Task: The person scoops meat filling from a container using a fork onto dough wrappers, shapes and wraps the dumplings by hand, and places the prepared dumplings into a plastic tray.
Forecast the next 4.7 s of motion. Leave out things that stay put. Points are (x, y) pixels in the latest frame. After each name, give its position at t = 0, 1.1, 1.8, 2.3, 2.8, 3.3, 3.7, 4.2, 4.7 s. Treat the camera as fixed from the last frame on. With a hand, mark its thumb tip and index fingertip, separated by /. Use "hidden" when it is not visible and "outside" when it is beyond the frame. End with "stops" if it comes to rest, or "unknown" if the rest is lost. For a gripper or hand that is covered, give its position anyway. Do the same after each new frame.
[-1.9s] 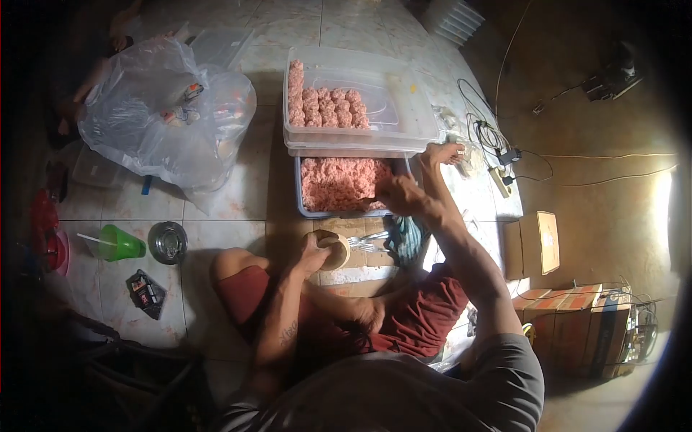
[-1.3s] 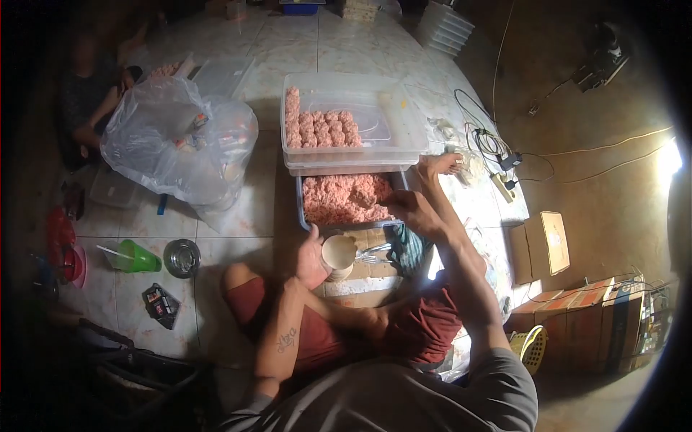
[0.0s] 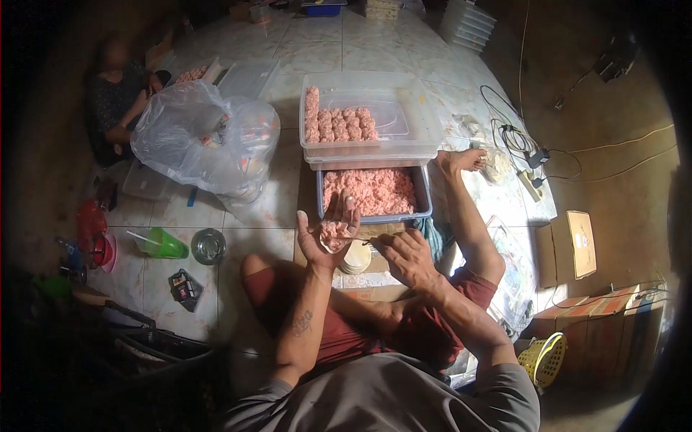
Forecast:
metal fork: (365, 242) (378, 241) (380, 242) (371, 255) (386, 232) (379, 250) (388, 248) (383, 255) (383, 256)
dumpling wrapper with meat filling: (335, 234) (356, 255) (356, 248) (346, 245) (368, 257) (350, 233) (338, 237) (342, 237) (346, 237)
left hand: (300, 209)/(336, 192) (327, 217)/(380, 232) (318, 225)/(361, 225) (317, 227)/(354, 225) (351, 233)/(371, 229) (371, 240)/(366, 230) (356, 236)/(348, 234) (373, 241)/(355, 231) (376, 247)/(362, 229)
right hand: (387, 257)/(377, 245) (398, 247)/(381, 237) (399, 258)/(392, 248) (394, 269)/(385, 259) (378, 252)/(372, 248) (389, 256)/(381, 260) (393, 259)/(387, 260) (386, 266)/(382, 265) (386, 270)/(382, 269)

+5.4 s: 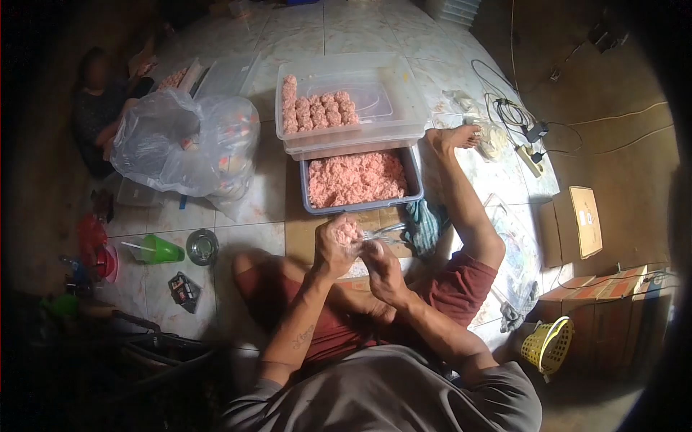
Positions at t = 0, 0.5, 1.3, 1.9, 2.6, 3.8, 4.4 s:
metal fork: (362, 243) (370, 240) (373, 240) (377, 242) (376, 191) (349, 165) (373, 179)
dumpling wrapper with meat filling: (346, 232) (341, 234) (348, 233) (347, 242) (340, 223) (301, 94) (301, 94)
left hand: (372, 242)/(354, 226) (357, 234)/(344, 231) (370, 251)/(360, 235) (368, 249)/(357, 236) (315, 219)/(337, 213) (267, 196)/(273, 198) (349, 254)/(350, 236)
right hand: (367, 256)/(359, 252) (393, 252)/(390, 247) (392, 252)/(391, 249) (392, 255)/(392, 253) (375, 198)/(373, 188) (305, 60)/(311, 63) (383, 176)/(388, 176)

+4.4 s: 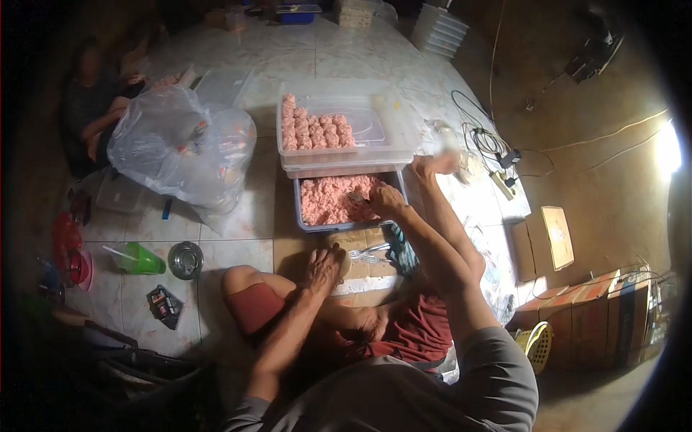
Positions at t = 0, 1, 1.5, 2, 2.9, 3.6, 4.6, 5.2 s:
metal fork: (363, 200) (333, 191) (318, 199) (333, 205) (345, 245) (344, 239) (339, 210) (344, 256)
dumpling wrapper with meat filling: hidden hidden hidden (325, 250) (305, 235) (325, 247) (312, 252) (326, 261)
left hand: (339, 271)/(340, 254) (338, 265)/(337, 248) (345, 257)/(338, 258) (331, 250)/(333, 248) (272, 224)/(307, 209) (289, 220)/(335, 219) (284, 239)/(317, 231) (299, 234)/(341, 244)
right hand: (372, 198)/(376, 198) (344, 190)/(342, 191) (333, 195)/(334, 199) (344, 205)/(346, 206) (367, 258)/(358, 245) (372, 251)/(358, 235) (359, 212)/(351, 208) (370, 263)/(356, 253)

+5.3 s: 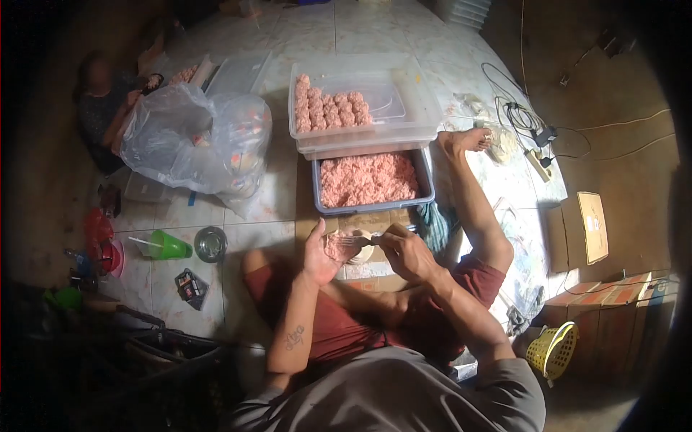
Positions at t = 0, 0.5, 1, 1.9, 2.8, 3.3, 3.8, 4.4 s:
metal fork: (362, 241) (349, 214) (371, 233) (360, 252) (385, 249) (380, 237) (367, 243) (387, 241)
dumpling wrapper with meat filling: (339, 246) (345, 251) (336, 230) (341, 241) (333, 235) (329, 226) (351, 237) (351, 239)
left hand: (315, 218)/(353, 228) (356, 251)/(357, 241) (362, 242)/(342, 225) (365, 246)/(349, 231) (360, 245)/(344, 225) (362, 235)/(342, 219) (370, 239)/(357, 231) (378, 245)/(367, 232)
right hand: (386, 250)/(375, 237) (356, 235)/(360, 229) (389, 241)/(383, 236) (368, 263)/(360, 263) (390, 266)/(384, 261) (394, 254)/(390, 244) (388, 253)/(388, 251) (403, 252)/(402, 249)

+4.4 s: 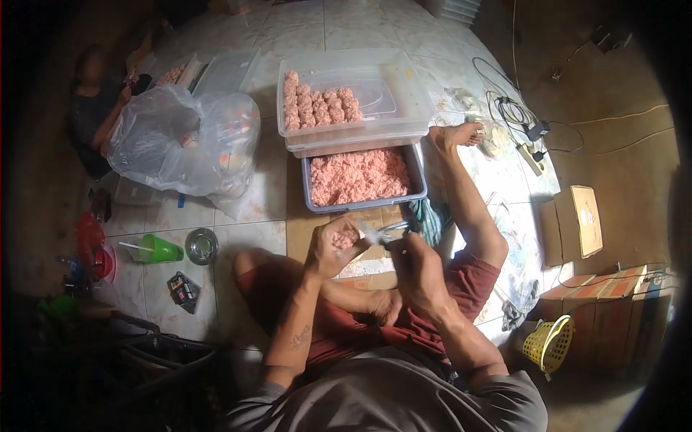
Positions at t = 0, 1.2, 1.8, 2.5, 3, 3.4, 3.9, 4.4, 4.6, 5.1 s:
metal fork: (379, 239) (397, 184) (401, 181) (401, 181) (401, 181) (394, 171) (385, 168) (367, 173) (349, 185) (348, 172)
dumpling wrapper with meat filling: (343, 239) (341, 232) (318, 100) (304, 86) stops
left hand: (371, 244)/(359, 231) (363, 240)/(351, 227) (274, 191)/(275, 188) (263, 187)/(265, 190) (270, 191)/(277, 199) (355, 247)/(353, 235) (359, 243)/(351, 244) (359, 256)/(348, 254) (359, 253)/(351, 252) (346, 229)/(348, 227)
right hand: (396, 251)/(395, 248) (408, 199)/(407, 194) (309, 105)/(316, 102) (306, 78)/(303, 81) (400, 128)/(403, 122) (471, 125)/(484, 132) (392, 162)/(394, 159) (364, 175)/(364, 175) (356, 178)/(352, 177) (347, 169)/(350, 172)

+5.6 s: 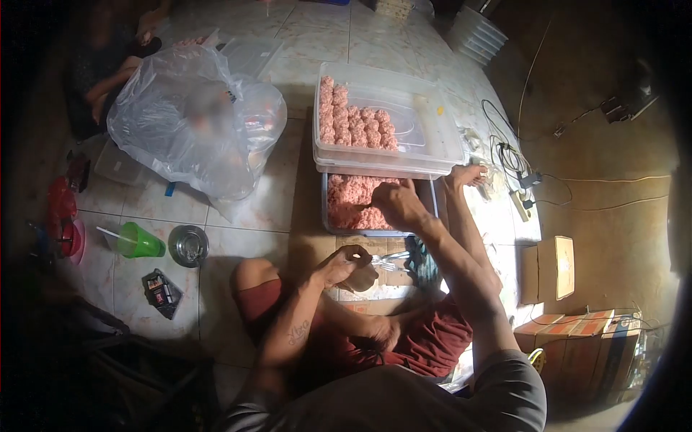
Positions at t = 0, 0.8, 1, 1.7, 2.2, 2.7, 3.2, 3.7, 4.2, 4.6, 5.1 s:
metal fork: (363, 206) (369, 234) (360, 248) (370, 248) (360, 246) (340, 264) (352, 256) (375, 239) (379, 259) (366, 271) (377, 272)
dumpling wrapper with meat filling: (360, 261) (365, 237) (347, 244) (347, 261) (347, 265) (340, 258) (341, 264) (378, 272) (368, 258) (370, 263) (360, 256)
left hand: (371, 265)/(371, 265) (323, 215)/(373, 209) (307, 223)/(354, 210) (308, 230)/(368, 232) (308, 236)/(360, 234) (304, 237)/(352, 231) (312, 238)/(354, 236) (384, 273)/(385, 253) (389, 268)/(381, 252) (387, 268)/(380, 258) (396, 270)/(373, 245)
right hand: (374, 206)/(374, 205) (396, 258)/(396, 249) (394, 274)/(387, 262) (401, 273)/(383, 262) (396, 268)/(384, 253) (385, 285)/(375, 275) (395, 274)/(387, 264) (404, 266)/(394, 256) (410, 273)/(403, 266) (394, 286)/(385, 284) (398, 290)/(386, 289)

